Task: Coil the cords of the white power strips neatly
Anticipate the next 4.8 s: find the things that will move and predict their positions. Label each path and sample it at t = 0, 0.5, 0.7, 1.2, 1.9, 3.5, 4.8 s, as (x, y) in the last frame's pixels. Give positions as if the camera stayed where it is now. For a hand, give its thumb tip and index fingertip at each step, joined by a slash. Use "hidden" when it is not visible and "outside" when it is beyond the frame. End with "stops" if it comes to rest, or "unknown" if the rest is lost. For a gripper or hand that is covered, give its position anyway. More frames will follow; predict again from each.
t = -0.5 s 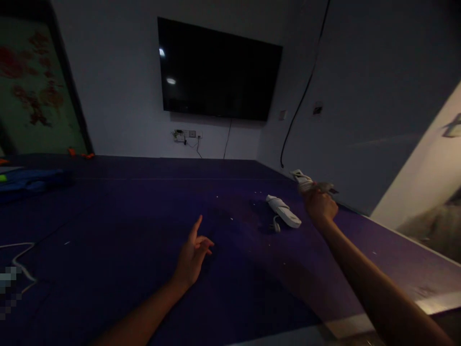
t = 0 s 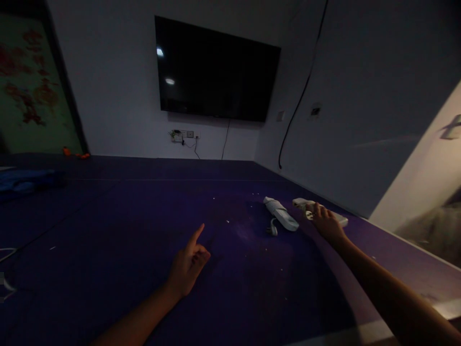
off-white power strip with cord: (319, 211) (316, 215) (316, 216) (315, 216) (314, 215) (312, 214) (307, 221)
left hand: (207, 251)/(201, 227) (208, 250)/(203, 228) (208, 251)/(204, 229) (211, 258)/(209, 232) (215, 263)/(213, 235) (214, 258)/(216, 248) unknown
right hand: (316, 216)/(309, 206) (312, 219)/(306, 210) (313, 219)/(306, 211) (314, 219)/(305, 211) (314, 222)/(313, 208) (308, 223)/(310, 212) unknown

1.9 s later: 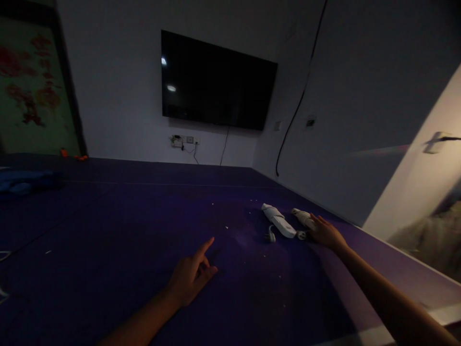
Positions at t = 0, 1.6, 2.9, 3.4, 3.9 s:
left hand: (215, 268)/(213, 240) (214, 264)/(216, 254) unknown

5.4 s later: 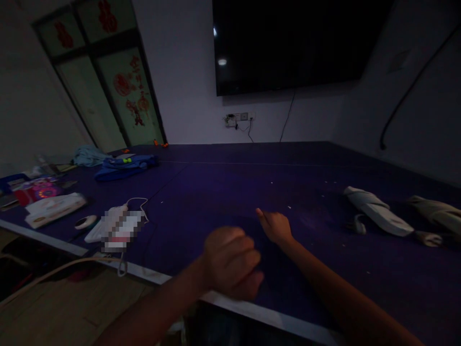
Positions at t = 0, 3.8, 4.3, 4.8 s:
white power strip with blue sockets: (377, 211) (377, 211) (374, 209) (379, 195)
left hand: (257, 258)/(260, 244) (296, 312)/(293, 305) (274, 234)/(271, 238) (269, 231)/(268, 234)
right hand: (256, 212)/(261, 224) (312, 189)/(310, 193) (360, 207)/(381, 198) (369, 196)/(380, 185)

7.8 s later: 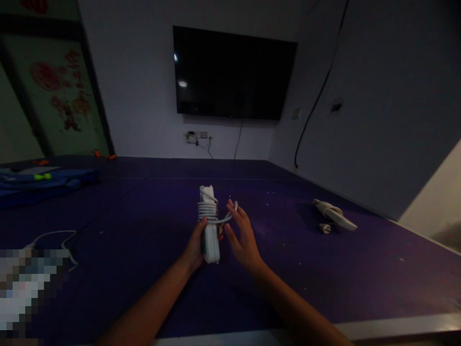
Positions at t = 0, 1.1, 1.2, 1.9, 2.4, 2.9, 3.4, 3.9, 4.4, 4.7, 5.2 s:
white power strip with blue sockets: (210, 223) (233, 242) (227, 236) (208, 223) (207, 223) (229, 230) (225, 225) (210, 224) (218, 229) (233, 235) (208, 221)
left hand: (206, 217)/(215, 220) (237, 263)/(231, 224) (234, 252)/(227, 222) (218, 225)/(208, 218) (217, 225)/(207, 217) (229, 247)/(214, 212) (228, 242)/(213, 210) (218, 226)/(209, 218) (225, 236)/(217, 219) (232, 253)/(227, 226) (216, 223)/(210, 220)
right hand: (227, 226)/(227, 207) (261, 203)/(263, 191) unknown

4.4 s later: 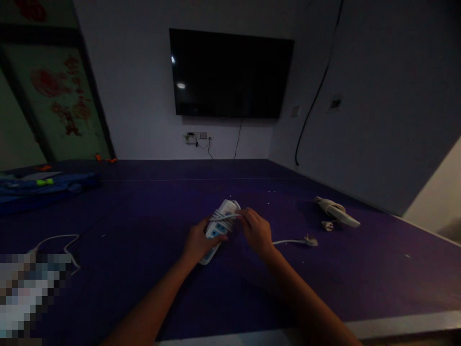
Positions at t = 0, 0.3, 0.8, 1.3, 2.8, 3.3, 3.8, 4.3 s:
white power strip with blue sockets: (219, 230) (234, 235) (208, 222) (212, 226) (205, 221) (222, 224) (207, 220) (210, 224)
left hand: (226, 237)/(217, 220) (233, 253)/(227, 226) (216, 224)/(211, 221) (220, 228)/(214, 225) (210, 221)/(206, 220) (220, 237)/(212, 223) (213, 222)/(207, 218) (215, 224)/(210, 222)
right hand: (238, 217)/(234, 216) (260, 204)/(257, 201) (258, 216)/(256, 217) (224, 233)/(225, 234) (216, 246)/(216, 235) (253, 212)/(248, 205) (260, 218)/(252, 215) (218, 238)/(219, 232)

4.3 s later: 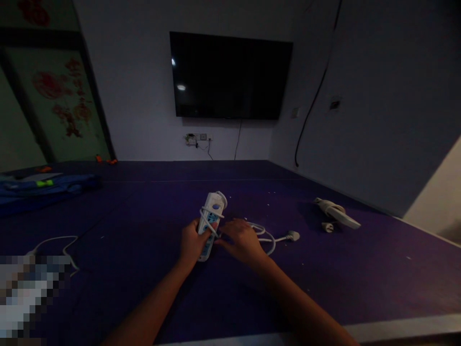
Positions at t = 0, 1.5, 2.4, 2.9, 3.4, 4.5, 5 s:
white power strip with blue sockets: (210, 225) (201, 222) (202, 240) (177, 215) (173, 232) stops
left hand: (215, 225)/(210, 223) (207, 221)/(198, 226) (196, 234)/(208, 236) (183, 210)/(177, 220) (180, 224)/(171, 235) (180, 218)/(170, 216) (243, 190)/(210, 147)
right hand: (218, 239)/(219, 234) (271, 213)/(262, 200) (279, 216)/(273, 205) (291, 216)/(286, 205) (296, 212)/(288, 202) (265, 171)/(259, 167) (219, 168)/(218, 163)

